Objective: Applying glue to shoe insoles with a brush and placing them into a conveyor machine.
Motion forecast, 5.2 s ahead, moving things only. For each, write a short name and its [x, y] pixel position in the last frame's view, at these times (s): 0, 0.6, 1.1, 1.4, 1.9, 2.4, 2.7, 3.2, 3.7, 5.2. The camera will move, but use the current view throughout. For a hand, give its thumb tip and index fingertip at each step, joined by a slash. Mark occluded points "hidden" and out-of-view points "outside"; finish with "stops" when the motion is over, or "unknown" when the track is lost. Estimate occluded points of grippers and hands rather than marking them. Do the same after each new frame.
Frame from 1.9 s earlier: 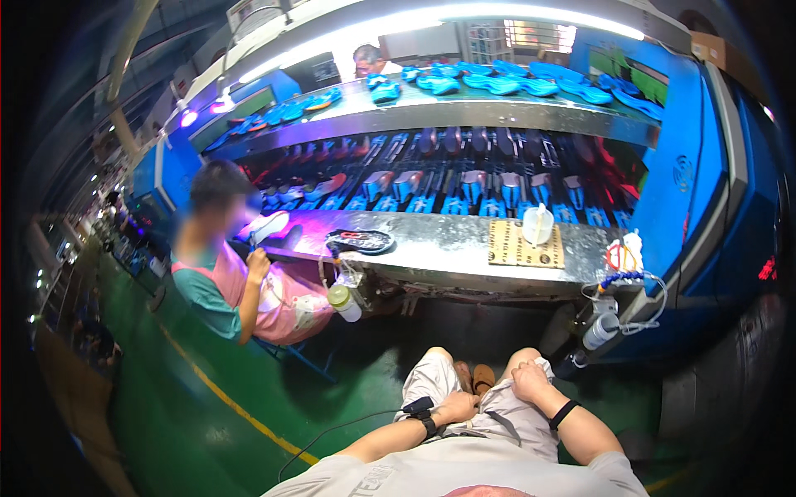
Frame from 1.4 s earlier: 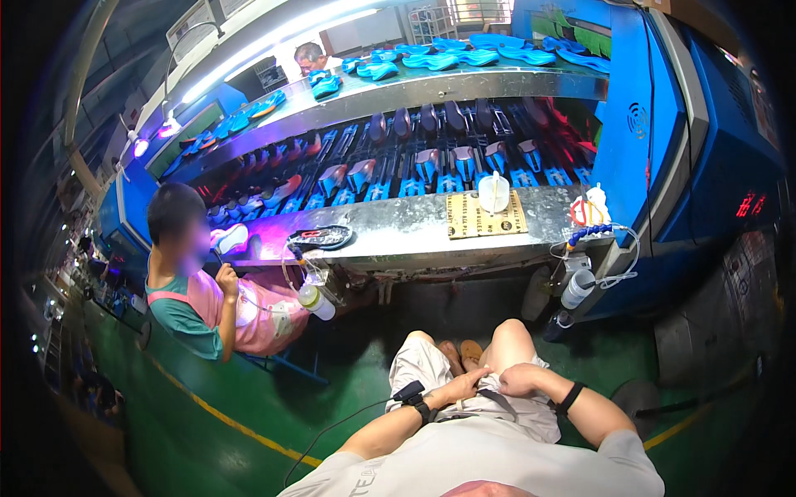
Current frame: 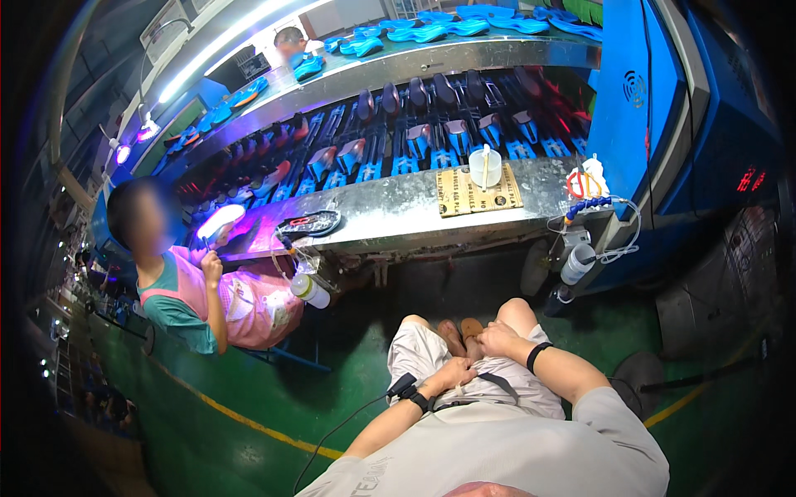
left hand: [476, 372]/[470, 370] [476, 369]/[471, 369] [482, 365]/[478, 364] [484, 349]/[478, 346] outside outside outside outside [475, 333]/[469, 328] [469, 367]/[461, 367]

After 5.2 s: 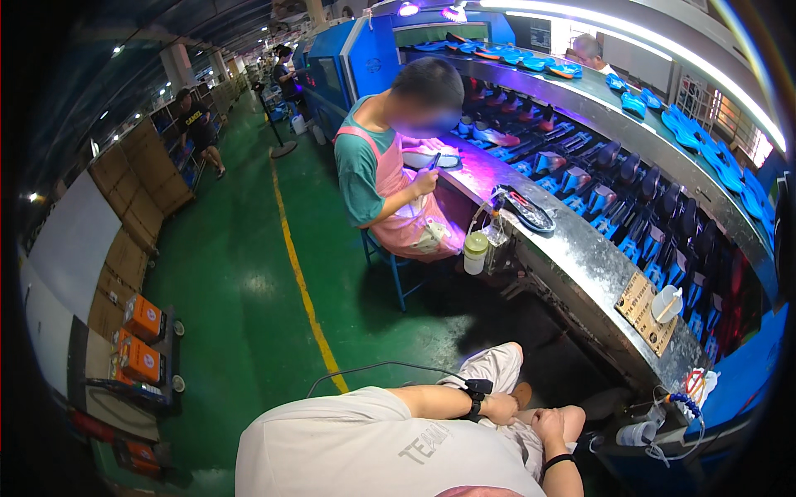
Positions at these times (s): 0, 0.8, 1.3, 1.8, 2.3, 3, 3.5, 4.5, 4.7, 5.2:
left hand: [512, 423]/[505, 416] [508, 426]/[507, 420] [510, 422]/[506, 416] [510, 419]/[503, 414] [509, 420]/[503, 414] [505, 420]/[497, 415] [510, 423]/[504, 419] [516, 435]/[516, 432] [514, 435]/[513, 431] [508, 432]/[507, 426]
right hand: [534, 419]/[535, 416] [535, 423]/[535, 423] [532, 418]/[532, 417] [529, 416]/[530, 418] [528, 415]/[530, 418] [526, 418]/[528, 420] [527, 426]/[528, 426] [509, 448]/[512, 449] [507, 447]/[510, 447] [502, 445]/[504, 443]

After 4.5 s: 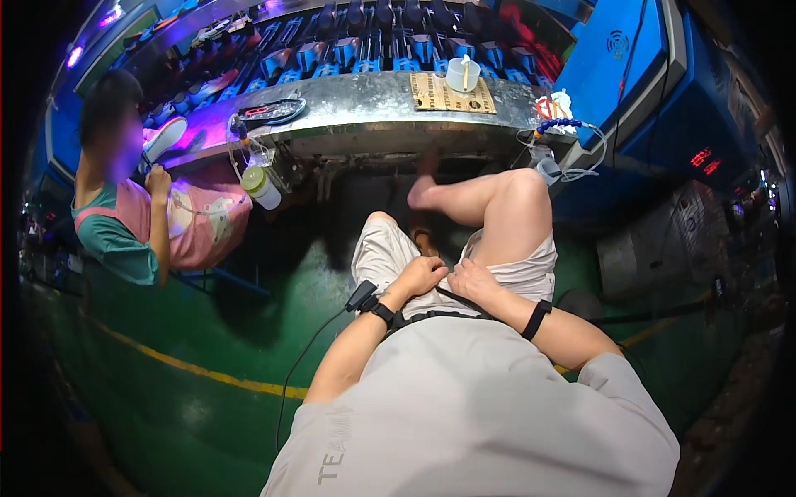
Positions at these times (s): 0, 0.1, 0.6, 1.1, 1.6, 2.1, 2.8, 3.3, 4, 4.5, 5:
right hand: [454, 283]/[457, 281] [452, 284]/[454, 282] [446, 288]/[446, 285] [449, 286]/[453, 287] [455, 287]/[454, 285] [457, 284]/[456, 281] [455, 210]/[453, 200] [462, 213]/[468, 205] [458, 208]/[457, 191] [451, 211]/[451, 198] [432, 259]/[434, 254]

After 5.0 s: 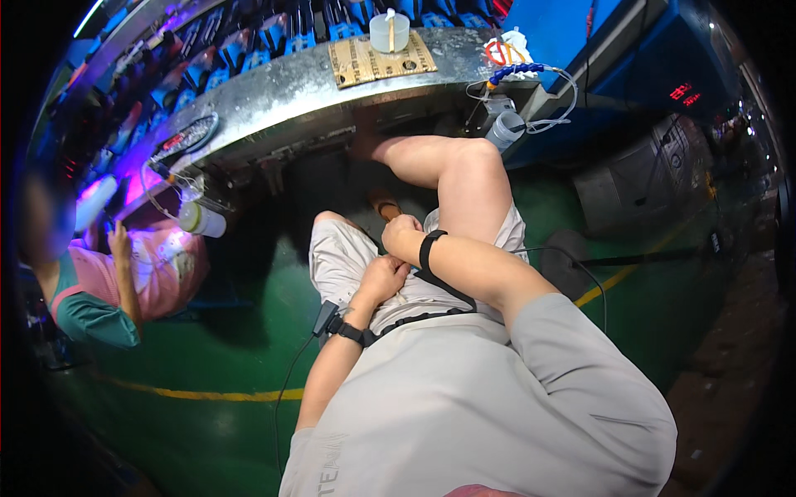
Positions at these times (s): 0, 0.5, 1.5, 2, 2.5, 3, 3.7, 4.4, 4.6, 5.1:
left hand: [409, 267]/[408, 264] [401, 269]/[395, 266] [403, 262]/[394, 267] [404, 263]/[396, 265] [400, 264]/[391, 263] [400, 263]/[392, 261] [402, 259]/[396, 252] [398, 255]/[394, 251] [400, 256]/[397, 253] [406, 252]/[400, 255]
right hand: [399, 248]/[401, 241] [398, 274]/[391, 254] [403, 262]/[402, 255] [405, 263]/[405, 257] [403, 261]/[403, 257] [402, 259]/[396, 256] [404, 257]/[403, 255] [399, 256]/[398, 253] [399, 259]/[394, 252] [408, 248]/[407, 245]

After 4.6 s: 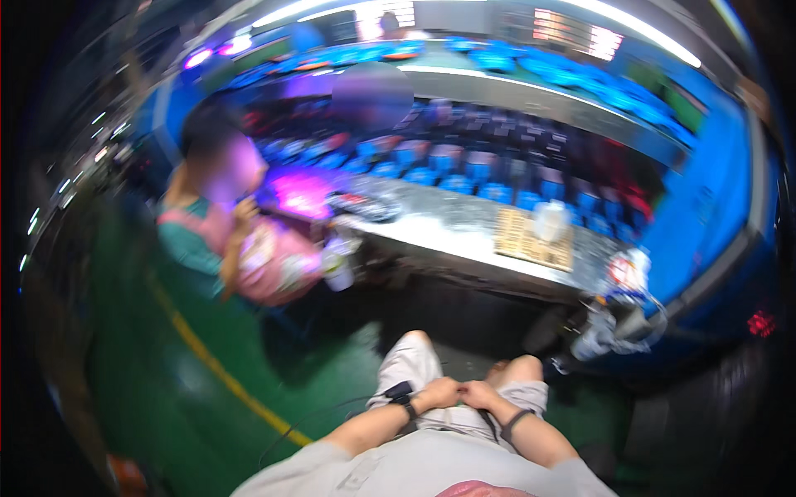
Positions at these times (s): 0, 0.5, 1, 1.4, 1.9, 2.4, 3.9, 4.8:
blue shoe sole with orange edge: [400, 52] [400, 52] [400, 52] [400, 52] [400, 52] [400, 52] [400, 52] [417, 61]
wooden-handled glue brush: [552, 219] [552, 219] [552, 219] [552, 219] [552, 219] [552, 219] [547, 223] [594, 239]
left hand: [459, 396]/[458, 393] [465, 396]/[459, 395] [465, 395]/[461, 394] [465, 394]/[462, 393] [465, 393]/[460, 392] [463, 394]/[460, 393] [498, 269]/[498, 264] [418, 76]/[415, 72]
right hand: [456, 398]/[455, 390] [468, 394]/[469, 392] [469, 393]/[470, 391] [469, 393]/[470, 391] [469, 392]/[470, 390] [468, 393]/[471, 391] [548, 239]/[545, 225] [607, 229]/[598, 234]

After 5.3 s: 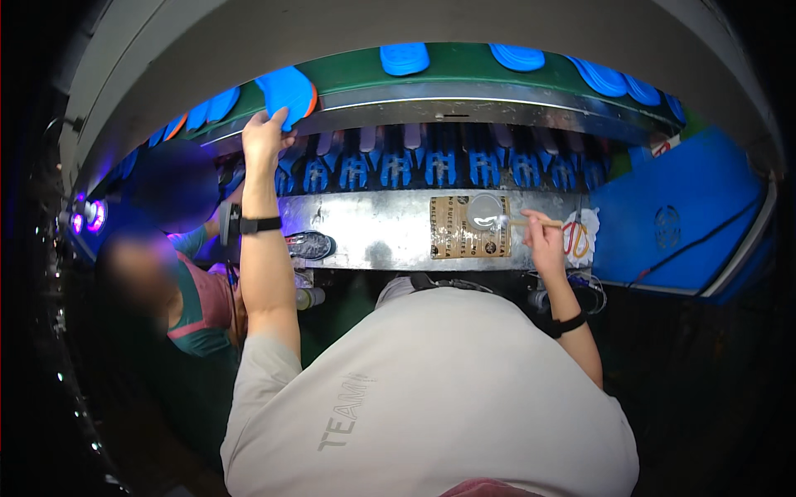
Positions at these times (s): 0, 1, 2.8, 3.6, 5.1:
blue shoe sole with orange edge: [287, 96] [335, 169] [383, 216] [365, 213] [289, 189]
wooden-handled glue brush: [525, 222] [508, 212] [491, 262] [529, 219] [496, 214]
left hand: [287, 108]/[286, 114] [340, 213]/[355, 175] [399, 276]/[391, 215] [305, 249]/[383, 213] [207, 188]/[215, 186]
right hand: [528, 218]/[522, 216] [510, 213]/[508, 208] [485, 265]/[475, 259] [533, 220]/[521, 208] [494, 218]/[496, 215]

